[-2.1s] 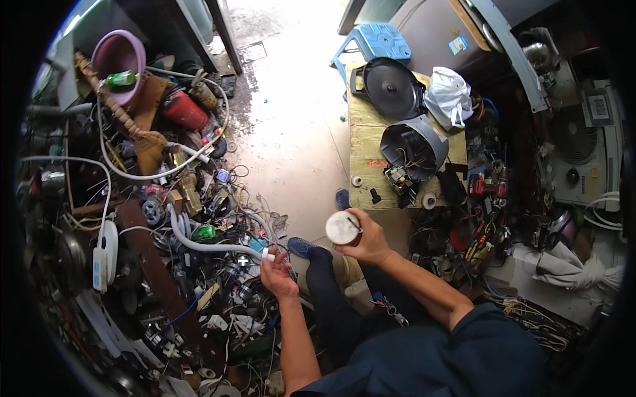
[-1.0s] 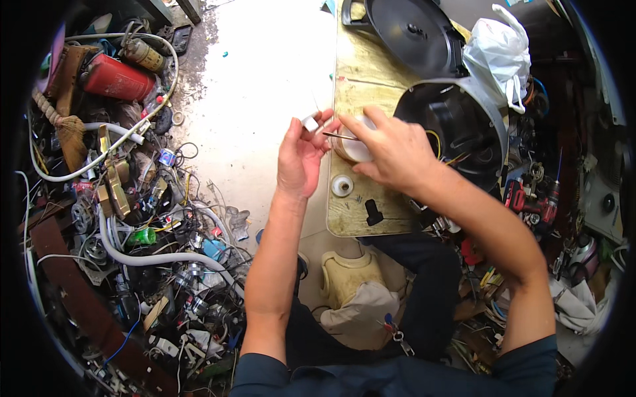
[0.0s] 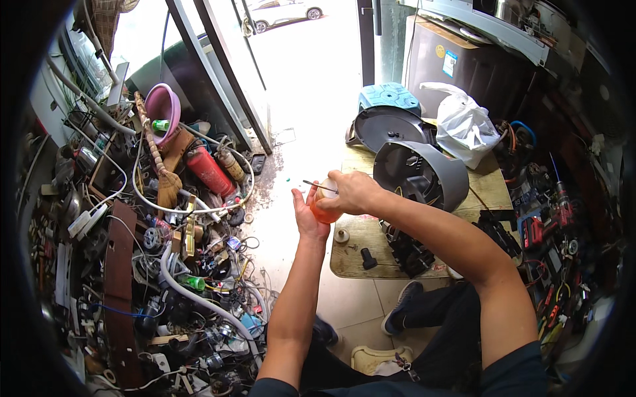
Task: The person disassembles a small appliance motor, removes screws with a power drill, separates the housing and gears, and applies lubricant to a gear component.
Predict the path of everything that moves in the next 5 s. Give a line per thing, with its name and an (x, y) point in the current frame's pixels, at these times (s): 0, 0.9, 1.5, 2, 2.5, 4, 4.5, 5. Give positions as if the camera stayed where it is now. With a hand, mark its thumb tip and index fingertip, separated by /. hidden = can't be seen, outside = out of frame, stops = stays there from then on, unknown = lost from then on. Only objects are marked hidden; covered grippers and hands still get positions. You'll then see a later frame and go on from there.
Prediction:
jar of orange grease: (325, 205) (329, 199) (330, 200) (320, 203) (332, 203) (354, 204) stops
white jar lid: (330, 191) (330, 192) (340, 187) (359, 185) hidden hidden hidden hidden
small screwdriver: (322, 187) (339, 210) (340, 194) (330, 190) (321, 187) (365, 195) (362, 199) (359, 193)
left hand: (292, 190)/(319, 180) (307, 177)/(337, 176) (306, 181)/(333, 184) (295, 192)/(315, 185) (304, 186)/(316, 184) (323, 201)/(328, 207) (325, 199)/(331, 205) (333, 205)/(322, 195)
right hand: (320, 206)/(337, 183) (350, 206)/(313, 195) (358, 194)/(324, 180) (372, 185)/(342, 165) (329, 210)/(333, 176) (371, 198)/(381, 194) (366, 201)/(376, 199) (369, 196)/(375, 197)

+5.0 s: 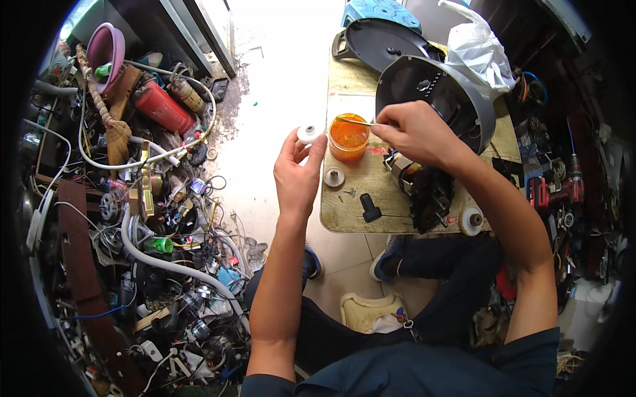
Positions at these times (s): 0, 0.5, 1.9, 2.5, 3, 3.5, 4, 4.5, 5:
white plastic gear: (310, 133) (352, 154) (362, 176) (387, 196) (374, 188) (411, 234) (422, 261) (416, 256) (420, 262)
small screwdriver: (362, 123) (392, 166) (420, 193) (435, 212) (472, 213) (508, 266) (478, 272) (453, 272) (451, 271)
left hand: (323, 139)/(305, 124) (365, 169)/(339, 133) (373, 194)/(355, 156) (391, 213)/(385, 176) (381, 211)/(372, 165) (413, 259)/(415, 209) (422, 281)/(423, 246) (414, 277)/(418, 241) (419, 280)/(420, 247)
right hand: (378, 128)/(382, 129) (417, 189)/(411, 164) (435, 218)/(429, 199) (459, 231)/(458, 218) (482, 239)/(491, 222) (503, 287)/(511, 271) (480, 290)/(485, 275) (470, 287)/(473, 275) (468, 285)/(470, 273)

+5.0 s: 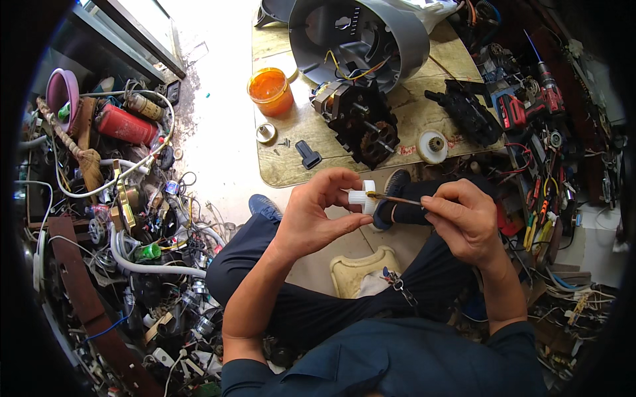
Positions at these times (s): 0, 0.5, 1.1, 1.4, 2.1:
left hand: (369, 219)/(361, 180) (359, 209)/(363, 187) (356, 210)/(362, 192) stops
right hand: (433, 216)/(427, 199) (439, 220)/(432, 203) (442, 223)/(437, 204) (444, 219)/(440, 200) (436, 219)/(432, 199)

